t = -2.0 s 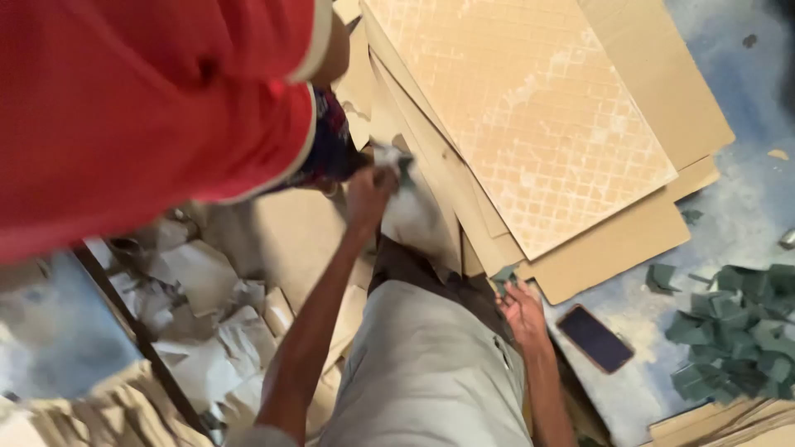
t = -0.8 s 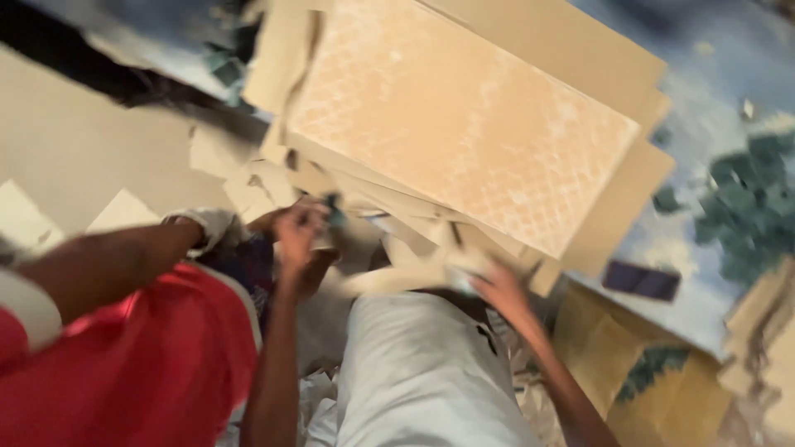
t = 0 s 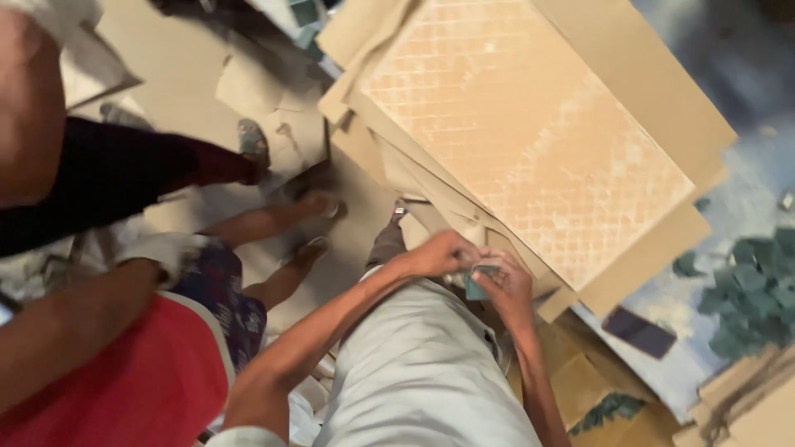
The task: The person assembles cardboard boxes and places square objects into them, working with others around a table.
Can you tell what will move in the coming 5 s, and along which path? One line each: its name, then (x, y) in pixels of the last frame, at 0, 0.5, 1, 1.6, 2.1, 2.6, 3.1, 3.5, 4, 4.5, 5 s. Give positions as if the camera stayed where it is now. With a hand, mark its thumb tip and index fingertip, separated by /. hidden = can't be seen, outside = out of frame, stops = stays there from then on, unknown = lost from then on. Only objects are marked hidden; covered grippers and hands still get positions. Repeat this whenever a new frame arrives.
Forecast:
green plastic corner protector: (482, 267) (449, 260) (458, 262) (455, 275) (461, 281) (456, 269) (496, 260) (443, 209) (413, 249) (285, 49) (288, 61)
green plastic corner protector: (477, 287) (529, 278) (504, 275) (476, 272) (486, 281) (479, 293) (512, 282) (467, 242) (421, 285) (567, 261) (544, 275)
torn brown paper strip: hidden hidden (376, 52) (331, 51) (344, 316) hidden hidden hidden hidden hidden hidden
torn packing paper sheet: hidden hidden hidden (373, 252) (373, 252) (381, 231) (199, 105) hidden hidden hidden hidden
left hand: (470, 262)/(471, 262) (360, 153)/(361, 151) (365, 127)/(341, 117) (332, 131)/(332, 123) (318, 350)/(311, 358) (399, 281)/(367, 248) (243, 218)/(243, 220) (309, 321)/(306, 318) (404, 241)/(417, 231) (278, 60)/(274, 41) (302, 63)/(295, 70)
right hand: (476, 268)/(480, 257) (525, 272)/(525, 270) (455, 263)/(462, 268) (472, 273)/(465, 273) (481, 278)/(475, 274) (473, 288)/(465, 269) (510, 279)/(505, 276) (470, 235)/(462, 212) (412, 277)/(416, 250) (557, 257)/(571, 257) (547, 277)/(556, 282)

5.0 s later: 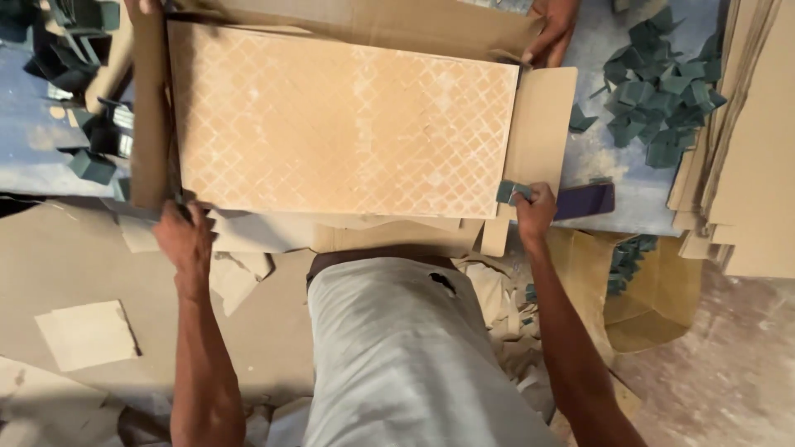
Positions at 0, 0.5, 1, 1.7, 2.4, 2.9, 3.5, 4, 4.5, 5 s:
stack of tan tiles: (342, 127) (342, 127) (363, 122) (374, 126) (331, 127) (320, 127) (324, 126) (314, 139) (310, 124) (328, 136)
yellow and brown cardboard box: (348, 129) (348, 129) (364, 113) (383, 116) (351, 115) (339, 115) (341, 117) (331, 131) (328, 121) (341, 141)
green plastic corner protector: (183, 205) (186, 197) (194, 196) (202, 191) (196, 185) (189, 195) hidden hidden hidden hidden
green plastic corner protector: (513, 192) (518, 201) (507, 214) (508, 213) (494, 205) (496, 203) hidden hidden hidden hidden
left hand: (193, 198)/(194, 205) (196, 190)/(201, 194) (195, 187)/(203, 177) (196, 177)/(210, 186) (192, 172)/(190, 194) (188, 199)/(189, 196) (188, 196)/(112, 201) (231, 200)/(196, 168) (208, 188)/(198, 206) (212, 178)/(211, 194)
right hand: (516, 193)/(526, 191) (526, 197)/(535, 192) (498, 216)/(504, 204) (501, 213)/(500, 212) (497, 199)/(495, 199) (497, 202)/(502, 192) (500, 200)/(507, 201) (463, 213)/(485, 182) (480, 191)/(480, 191) (504, 209)/(495, 209)

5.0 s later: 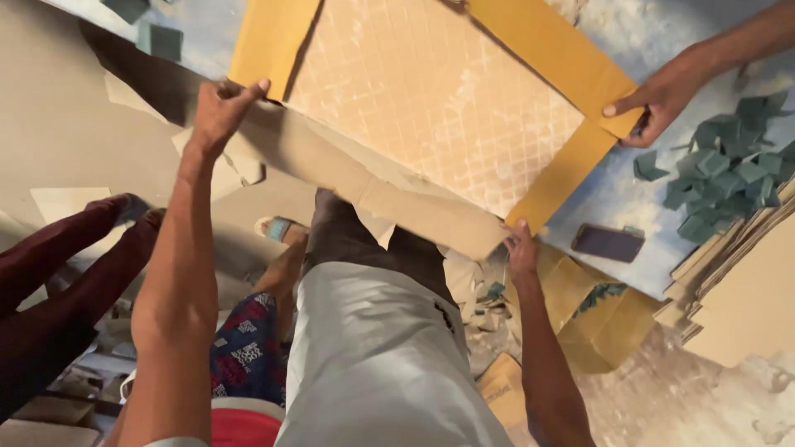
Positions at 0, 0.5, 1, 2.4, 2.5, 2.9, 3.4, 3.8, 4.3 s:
stack of tan tiles: (422, 93) (437, 107) (600, 155) outside stops
yellow and brown cardboard box: (422, 102) (431, 104) (518, 145) outside stops
yellow and brown cardboard box: hidden hidden hidden outside outside outside outside outside (713, 197)
left hand: (266, 88)/(255, 104) (257, 93)/(228, 89) (273, 150)/(227, 122) (480, 240)/(472, 232) (468, 228)/(458, 220) (482, 220)/(472, 209) (489, 215)/(480, 202) (671, 229)/(668, 189) (576, 171)/(569, 177)
right hand: (524, 222)/(514, 219) (507, 222)/(502, 237) (506, 230)/(486, 225) (643, 233)/(674, 231) (634, 240)/(659, 236) (658, 242)/(687, 245) (655, 245)/(678, 243) (669, 250)/(655, 254) (575, 251)/(579, 236)

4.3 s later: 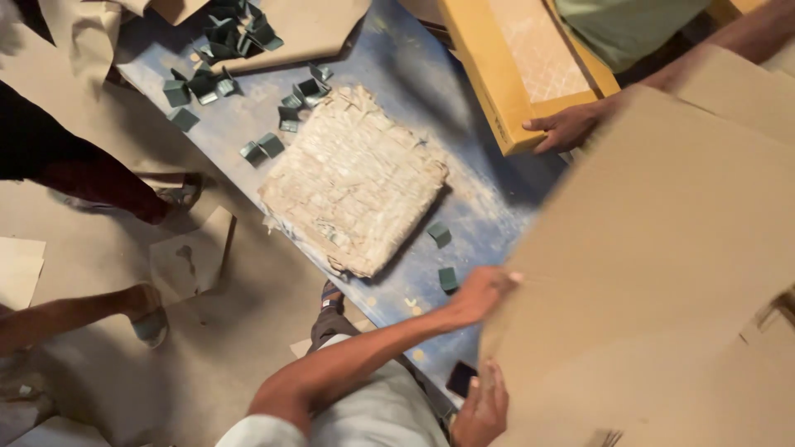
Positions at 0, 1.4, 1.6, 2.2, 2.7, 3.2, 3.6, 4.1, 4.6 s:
yellow and brown cardboard box: (646, 279) (377, 154) (387, 172) (387, 132) stops
green plastic corner protector: hidden hidden hidden hidden hidden (460, 418) (441, 423) (427, 403) (397, 340)
green plastic corner protector: hidden hidden hidden hidden hidden hidden hidden (583, 431) (463, 368)
left hand: (518, 278)/(507, 291) (303, 222)/(295, 241) (284, 234)/(278, 250) (247, 350)/(252, 352) (300, 399)/(299, 382) (441, 422)/(467, 398) (435, 420)/(444, 410) (425, 408)/(431, 392) (396, 337)/(391, 326)
right hand: (477, 378)/(488, 362) (394, 214)/(406, 191) (392, 217)/(404, 193) (439, 403)/(450, 391) (460, 431)/(471, 412) (466, 429)/(461, 404) outside/(526, 446) (580, 431)/(577, 425) (469, 369)/(469, 365)

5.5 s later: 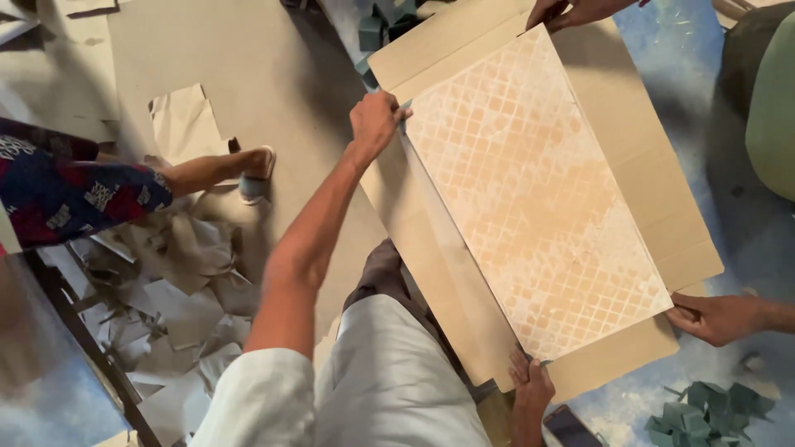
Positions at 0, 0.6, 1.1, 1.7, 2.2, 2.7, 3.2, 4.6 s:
stack of tan tiles: (538, 196) (538, 196) (538, 196) (530, 203) (530, 197) (519, 199) (516, 191) (484, 207)
yellow and brown cardboard box: (540, 199) (540, 199) (524, 199) (530, 204) (521, 205) (517, 206) (509, 199) (477, 205)
left hand: (411, 109)/(396, 113) (390, 109)/(393, 111) (385, 113)/(357, 90) (396, 141)/(411, 96) (402, 139)/(418, 107) (401, 129)/(381, 119) (406, 120)/(395, 129) (421, 246)/(447, 235)
right hand: (537, 359)/(528, 354) (530, 354)/(528, 352) (522, 358)/(516, 372) (526, 354)/(543, 353) (520, 351)/(537, 352) (521, 346)/(525, 346) (531, 355)/(521, 346) (513, 385)/(513, 363)

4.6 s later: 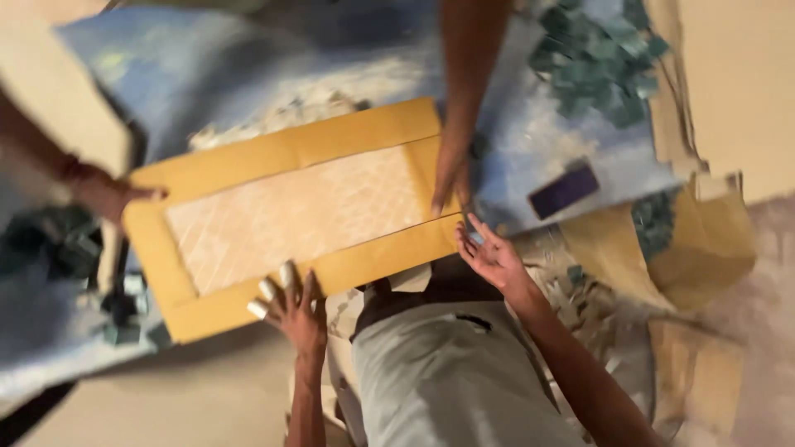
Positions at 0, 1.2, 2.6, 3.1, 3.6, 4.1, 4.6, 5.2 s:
stack of tan tiles: (296, 217) (228, 42) (228, 42) (228, 42) (228, 42) (228, 42) (228, 42) hidden
yellow and brown cardboard box: (296, 221) (243, 46) (243, 46) (243, 46) (243, 46) (243, 46) (243, 46) hidden
flat cardboard box blank: (743, 81) (778, 68) (352, 138) (300, 227) (282, 195) (259, 215) (259, 216) (261, 227)
left hand: (323, 289)/(313, 267) (497, 244)/(495, 240) (384, 272)/(400, 283) (332, 297)/(329, 299) (322, 223)/(302, 258) (315, 224)/(300, 269) (375, 267)/(373, 257) (354, 288)/(352, 288)
right hand: (486, 226)/(468, 216) (650, 156)/(652, 145) (491, 239)/(466, 222) (406, 274)/(395, 260) (339, 220)/(324, 192) (343, 241)/(326, 216) (341, 236)/(316, 212) (348, 234)/(325, 207)

